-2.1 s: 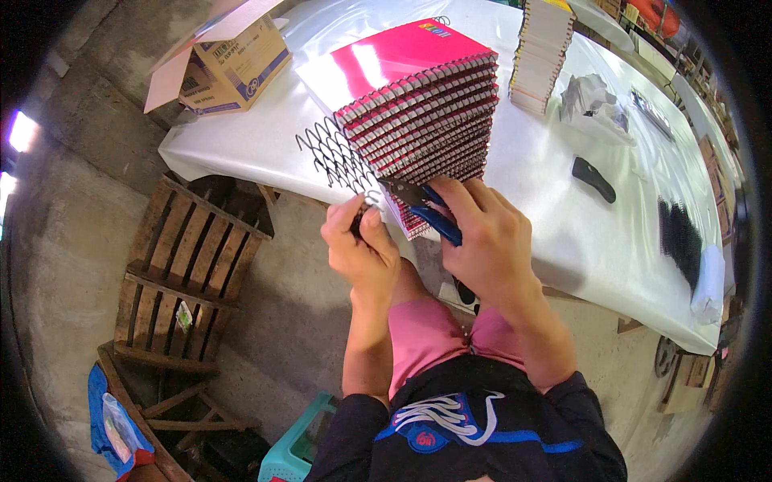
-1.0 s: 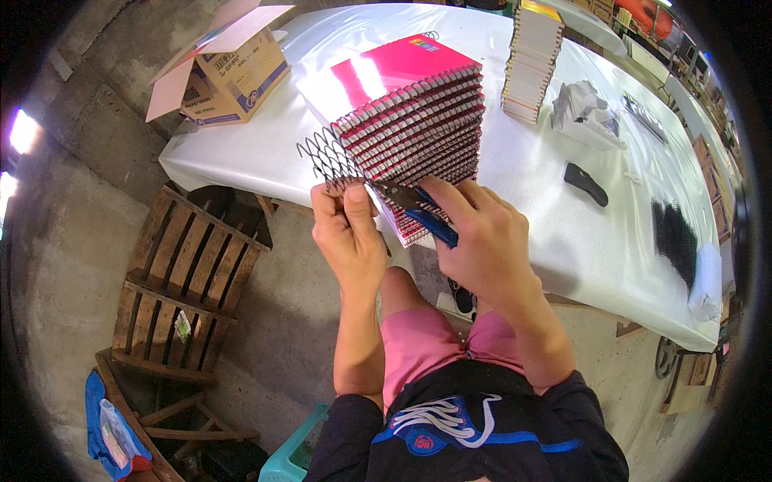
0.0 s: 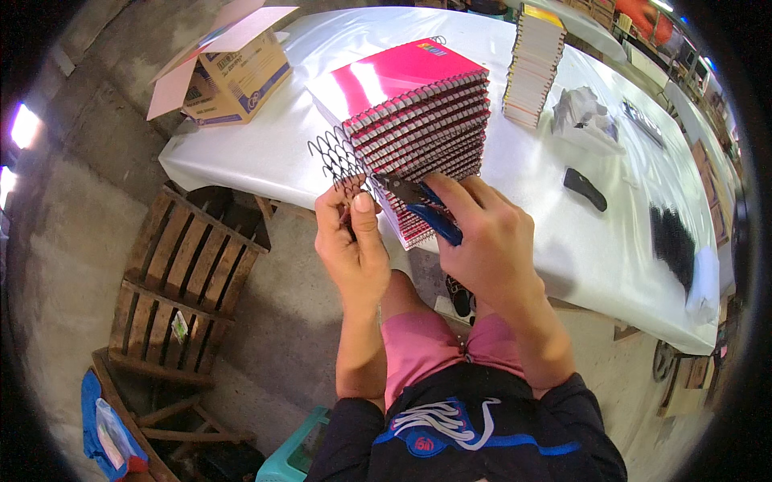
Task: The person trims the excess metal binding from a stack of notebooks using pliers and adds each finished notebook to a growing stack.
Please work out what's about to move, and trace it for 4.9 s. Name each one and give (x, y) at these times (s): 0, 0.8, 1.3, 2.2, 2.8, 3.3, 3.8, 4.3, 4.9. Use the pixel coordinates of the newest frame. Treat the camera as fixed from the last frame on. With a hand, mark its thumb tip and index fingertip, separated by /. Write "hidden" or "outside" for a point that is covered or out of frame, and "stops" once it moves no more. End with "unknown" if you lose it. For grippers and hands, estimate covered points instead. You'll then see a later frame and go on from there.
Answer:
blue-handled cutting pliers: (420, 200) (416, 195) (418, 196) (416, 191) (420, 182) (405, 182) (421, 179) (411, 174) (414, 176)
bunch of black spiral wire offcuts: (345, 214) (320, 208) (327, 212) (339, 228) (321, 220) (312, 207) (319, 215) (315, 210) (341, 231)
left hand: (357, 198)/(353, 187) (327, 176)/(342, 168) (336, 175)/(348, 173) (352, 187)/(340, 176) (287, 189)/(305, 164) (343, 167)/(334, 157) (342, 170)/(319, 153) (334, 170)/(328, 152) (345, 190)/(318, 170)
right hand: (433, 230)/(431, 181) (435, 220)/(430, 163) (434, 219)/(427, 172) (438, 215)/(429, 165) (436, 206)/(433, 143) (433, 211)/(424, 153) (442, 207)/(431, 144) (428, 205)/(426, 144) (434, 206)/(428, 151)

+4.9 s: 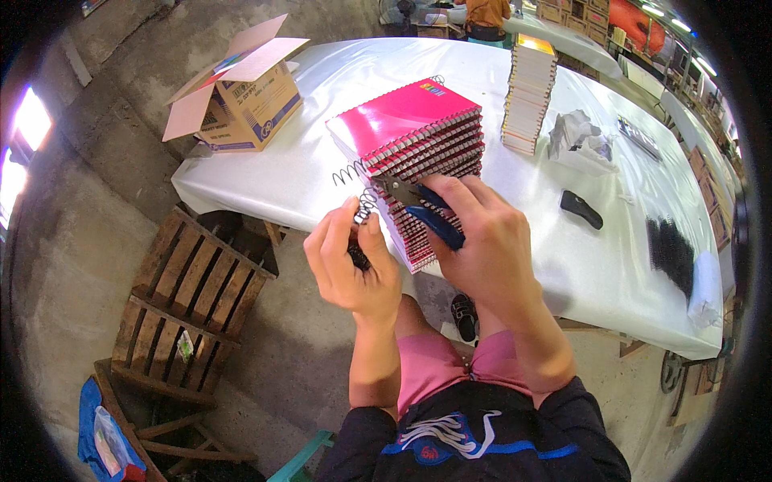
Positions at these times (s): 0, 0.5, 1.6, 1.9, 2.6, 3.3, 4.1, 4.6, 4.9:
blue-handled cutting pliers: (420, 202) (435, 201) (419, 196) (518, 216) (610, 267) (502, 232) (410, 216) (416, 217) (409, 225)
bunch of black spiral wire offcuts: (358, 247) (327, 237) (322, 211) (375, 290) (594, 146) hidden hidden hidden hidden
left hand: (361, 214)/(339, 196) (295, 205)/(316, 199) (356, 183)/(343, 163) (355, 254)/(373, 233) (583, 107)/(578, 107) (306, 191)/(355, 134) (354, 148)/(381, 132) unknown
right hand: (438, 229)/(432, 181) (449, 223)/(443, 168) (439, 220)/(427, 169) (514, 226)/(523, 176) (603, 271)/(617, 254) (504, 254)/(507, 218) (411, 245)/(405, 195) (417, 244)/(413, 197) (412, 250)/(401, 208)

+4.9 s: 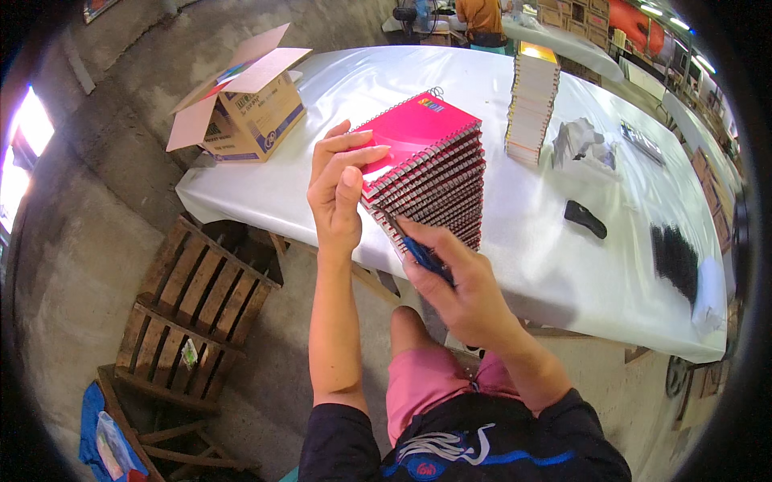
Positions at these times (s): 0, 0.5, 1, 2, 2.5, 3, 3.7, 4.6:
blue-handled cutting pliers: (410, 245) (410, 246) (422, 253) (413, 253) (424, 260) (423, 256) (424, 260) (426, 266)
left hand: (351, 170)/(380, 152) (350, 168)/(378, 149) (347, 168)/(377, 148) (342, 165)/(374, 144) (340, 164)/(373, 143) (337, 161)/(372, 141) (339, 163)/(373, 142) (331, 161)/(367, 140)
right hand: (413, 270)/(402, 228) (412, 269)/(410, 221) (420, 273)/(421, 226) (420, 275)/(414, 234) (424, 277)/(426, 232) (424, 278)/(425, 232) (420, 284)/(416, 243) (425, 286)/(425, 243)

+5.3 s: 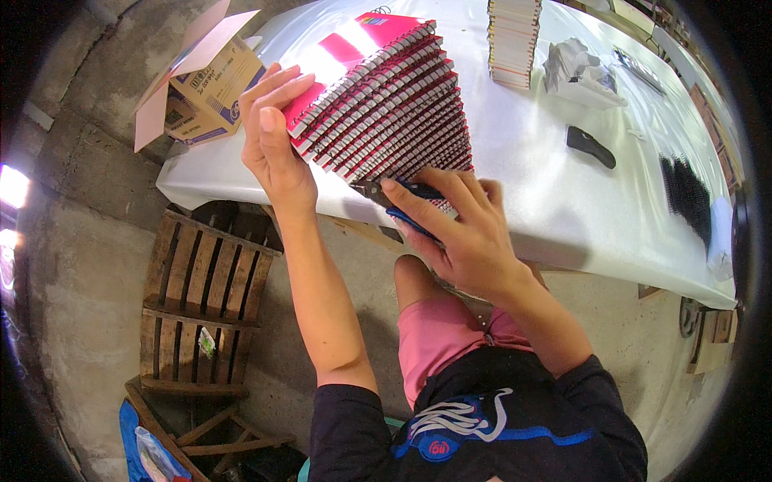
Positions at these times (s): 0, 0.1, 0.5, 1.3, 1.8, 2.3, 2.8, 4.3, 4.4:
blue-handled cutting pliers: (397, 202) (399, 214) (391, 228) (404, 213) (418, 205) (425, 195) (410, 201) (415, 215) (413, 215)
right hand: (408, 232)/(393, 189) (405, 241)/(392, 195) (406, 230)/(386, 219) (406, 243)/(398, 196) (421, 231)/(410, 188) (425, 219)/(414, 179) (417, 223)/(402, 186) (415, 241)/(410, 201) (414, 240)/(409, 200)

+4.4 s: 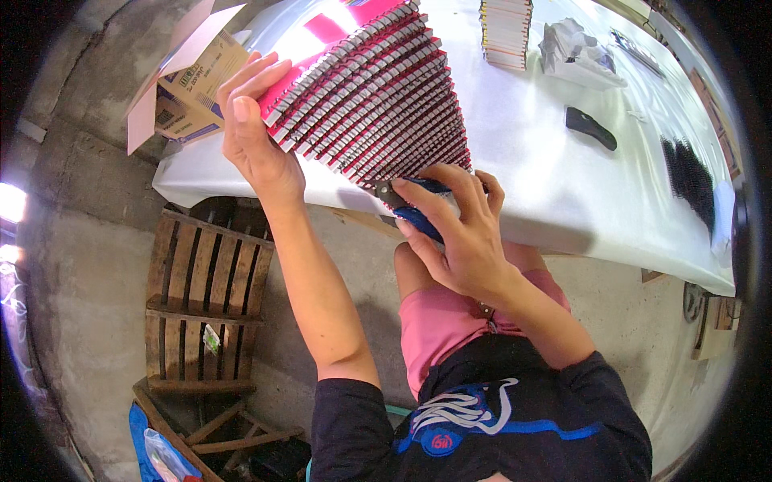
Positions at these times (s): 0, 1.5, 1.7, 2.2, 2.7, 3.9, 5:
blue-handled cutting pliers: (407, 202) (414, 208) (412, 206) (416, 216) (409, 203) (416, 222) (411, 206)
right hand: (409, 228)/(401, 187) (418, 232)/(411, 190) (417, 231)/(405, 191) (417, 234)/(410, 195) (419, 228)/(402, 195) (417, 237)/(412, 199) (421, 229)/(405, 196)

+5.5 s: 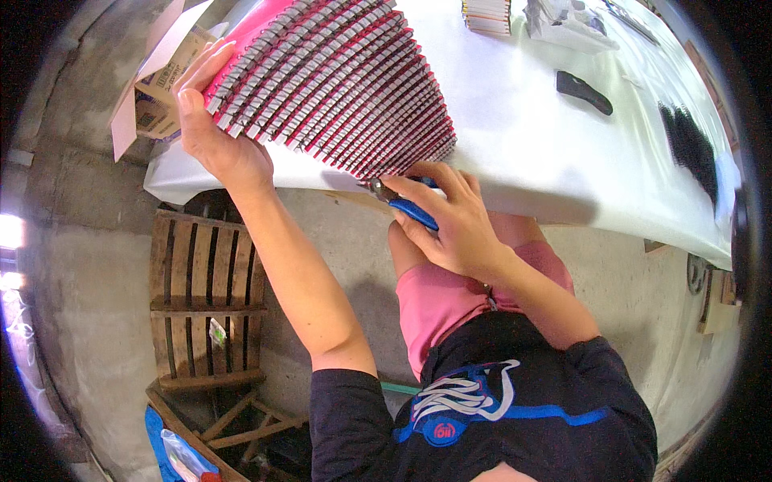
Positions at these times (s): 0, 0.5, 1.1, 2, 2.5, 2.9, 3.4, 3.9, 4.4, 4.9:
left hand: (172, 96)/(225, 46) (172, 96)/(221, 45) (173, 95)/(224, 45) (169, 96)/(218, 45) (168, 95)/(217, 46) (169, 94)/(214, 41) stops
right hand: (402, 219)/(390, 179) (406, 211)/(385, 177) (410, 214)/(394, 178) (406, 217)/(390, 181) (408, 220)/(399, 181) (400, 224)/(391, 193) (411, 217)/(398, 183) (409, 223)/(402, 188) (410, 222)/(399, 187) (418, 221)/(405, 186)

